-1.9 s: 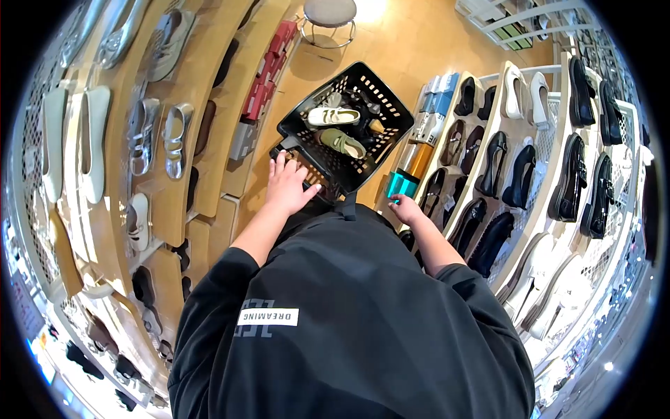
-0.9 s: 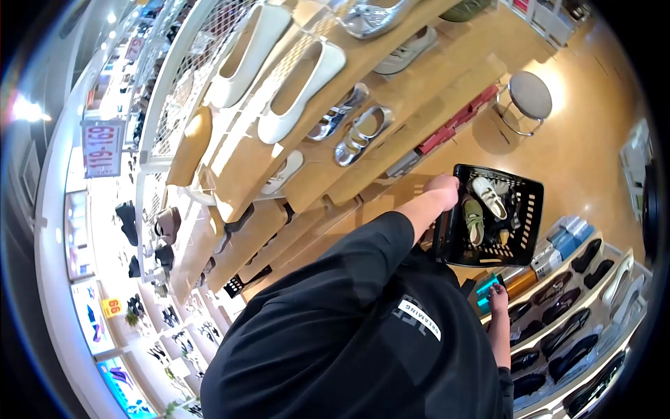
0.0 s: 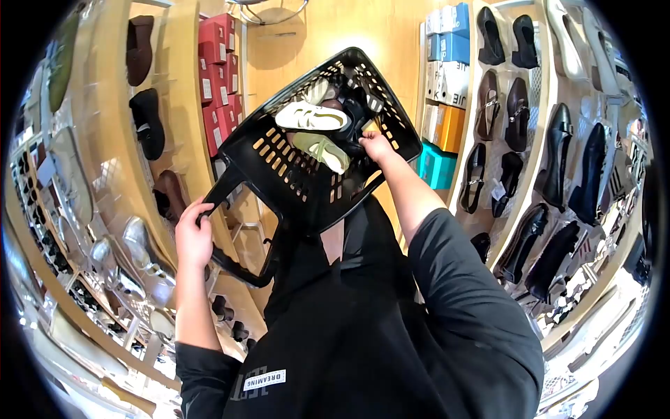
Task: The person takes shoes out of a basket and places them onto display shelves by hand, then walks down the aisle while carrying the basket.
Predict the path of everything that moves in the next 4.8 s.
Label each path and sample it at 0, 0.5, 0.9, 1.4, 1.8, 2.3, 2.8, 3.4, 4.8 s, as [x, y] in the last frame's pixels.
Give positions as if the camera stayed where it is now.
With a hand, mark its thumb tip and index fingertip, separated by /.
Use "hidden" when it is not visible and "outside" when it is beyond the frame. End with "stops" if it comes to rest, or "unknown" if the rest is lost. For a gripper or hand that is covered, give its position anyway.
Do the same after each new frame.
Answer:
black plastic shopping basket: [319, 141] [311, 137] [304, 134] [291, 159] [289, 197] [301, 284] stops
mustard yellow flat shoe: [371, 129] [369, 131] [369, 123] [345, 136] [271, 240] [223, 390] outside outside outside
right hand: [358, 141]/[363, 135] [368, 127]/[369, 129] [372, 122]/[370, 122] [357, 186]/[357, 182] [345, 321]/[338, 331] outside outside outside outside

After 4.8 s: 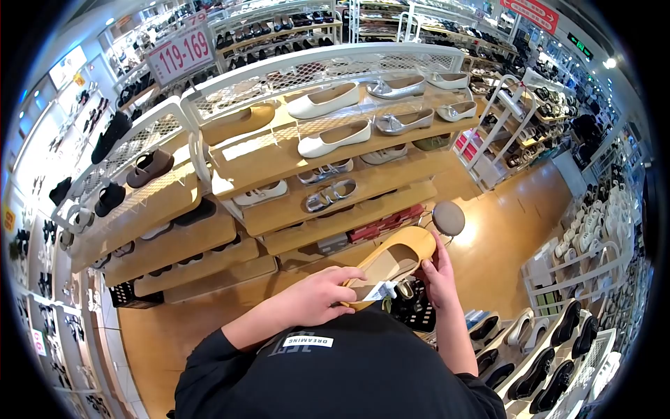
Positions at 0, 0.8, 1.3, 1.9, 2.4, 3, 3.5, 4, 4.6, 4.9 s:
black plastic shopping basket: [410, 304] [410, 304] [410, 304] [405, 289] [403, 291] stops
mustard yellow flat shoe: [389, 268] [271, 178] [254, 166] [253, 170] [254, 165] stops
left hand: [352, 312]/[347, 304] [223, 198]/[220, 193] [217, 179]/[218, 173] [219, 181]/[219, 173] [224, 183]/[221, 170] [223, 183]/[220, 171] [223, 184]/[219, 166] [267, 229]/[268, 226] [275, 249]/[278, 247] [274, 252]/[277, 251]
right hand: [422, 260]/[434, 233] [331, 223]/[346, 201] [360, 255]/[370, 243] [357, 290]/[366, 286] [355, 308]/[365, 306] [356, 333]/[367, 333] [353, 345]/[362, 345] [360, 327]/[371, 328] [362, 290]/[370, 293] [354, 301]/[361, 306]

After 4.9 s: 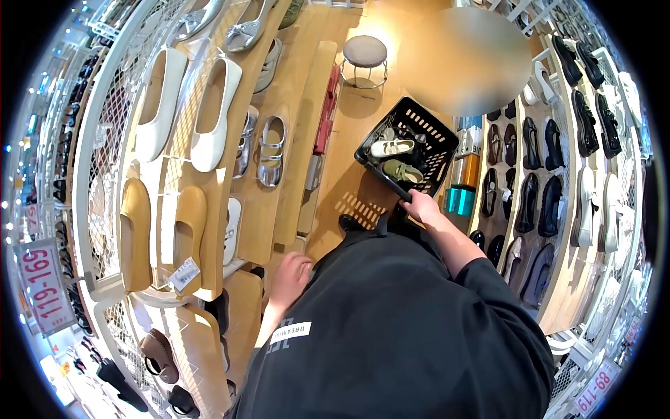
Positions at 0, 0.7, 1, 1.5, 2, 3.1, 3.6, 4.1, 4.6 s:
black plastic shopping basket: [407, 147] [407, 153] [407, 154] [410, 154] [409, 152] [400, 125] [407, 119] [424, 118] [434, 137]
left hand: [309, 265]/[307, 260] [383, 208]/[382, 198] [406, 205]/[392, 187] [411, 207]/[393, 188] [403, 189]/[390, 181] [363, 84]/[375, 76] [381, 62]/[397, 62] [433, 46]/[441, 57] [468, 70]/[474, 83]
right hand: [401, 202]/[409, 199] [413, 220]/[414, 206] [443, 216]/[444, 210] [471, 214]/[471, 210] [475, 210]/[475, 207] [439, 246]/[441, 248] [439, 232]/[437, 236] [417, 216]/[417, 219] [367, 158]/[363, 167]

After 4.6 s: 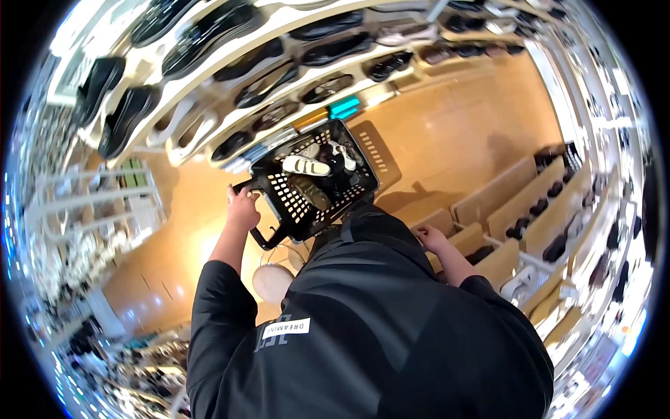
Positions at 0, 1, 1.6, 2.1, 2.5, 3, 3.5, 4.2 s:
black plastic shopping basket: [316, 178] [403, 156] [427, 163] [427, 163] [429, 164] [428, 162] [431, 159] [453, 160]
left hand: [253, 213]/[258, 195] [320, 163]/[334, 138] [372, 168]/[376, 160] [374, 171]/[377, 160] [374, 171]/[377, 162] [375, 170]/[378, 161] [377, 169]/[381, 161] [398, 161]/[401, 153]
right hand: [416, 234]/[419, 230] [428, 239]/[429, 238] [385, 243]/[397, 242] [384, 196]/[390, 194] [383, 197]/[390, 195] [382, 198]/[390, 194] [386, 196]/[393, 195] [408, 188]/[414, 185]

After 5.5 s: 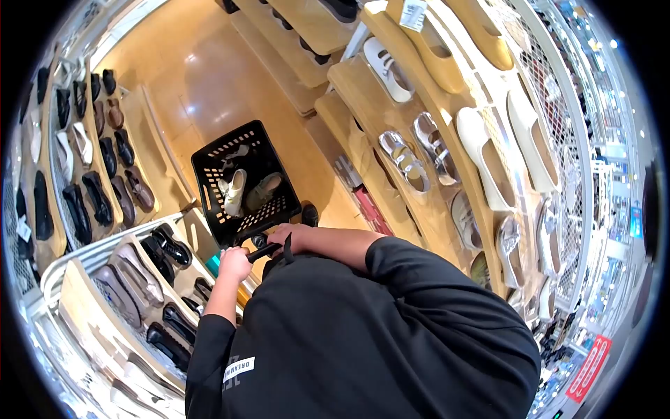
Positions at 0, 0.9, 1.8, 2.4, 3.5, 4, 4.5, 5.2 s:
black plastic shopping basket: [245, 182] [253, 197] [263, 211] [280, 222] [283, 228] [288, 239] [305, 257] [324, 265]
olive green sneaker: [263, 192] [263, 192] [263, 192] [263, 192] [302, 230] [321, 242] [435, 281] [450, 274]
left hand: [248, 262]/[248, 258] [235, 268]/[234, 264] [275, 284]/[275, 276] [306, 308]/[306, 308] [311, 318]/[311, 317] [310, 319]/[308, 314] [304, 318]/[302, 314] [316, 317]/[311, 312]
right hand: [274, 256]/[270, 245] [265, 266]/[260, 258] [305, 273]/[298, 265] [320, 244]/[314, 242] [319, 233]/[319, 232] [336, 269]/[343, 262] [436, 315]/[441, 314] [455, 300]/[458, 300]

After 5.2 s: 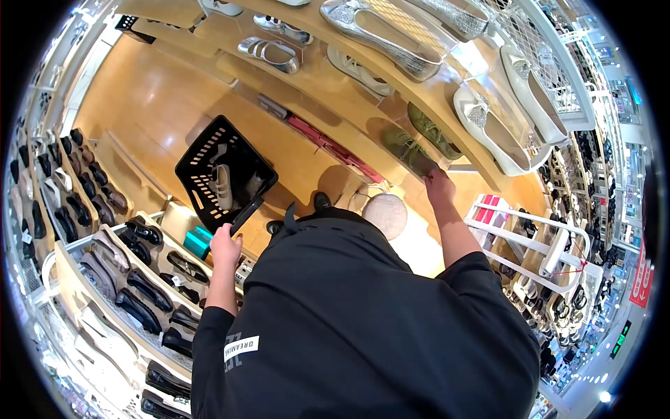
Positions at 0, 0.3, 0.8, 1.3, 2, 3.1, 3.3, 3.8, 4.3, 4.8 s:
black plastic shopping basket: [225, 173] [230, 178] [236, 181] [235, 187] [234, 195] [234, 201] [230, 202] [215, 200] [204, 204] [203, 193]
left hand: [239, 235]/[231, 230] [248, 237]/[240, 236] [258, 243]/[250, 241] unknown
right hand: [425, 178]/[431, 177] [425, 177]/[432, 175] [409, 167]/[417, 159] [413, 169]/[419, 161] [406, 182]/[412, 169] [360, 193]/[357, 181] [350, 193]/[346, 182] [313, 205]/[313, 195] [281, 196]/[277, 188] [251, 196]/[251, 192]

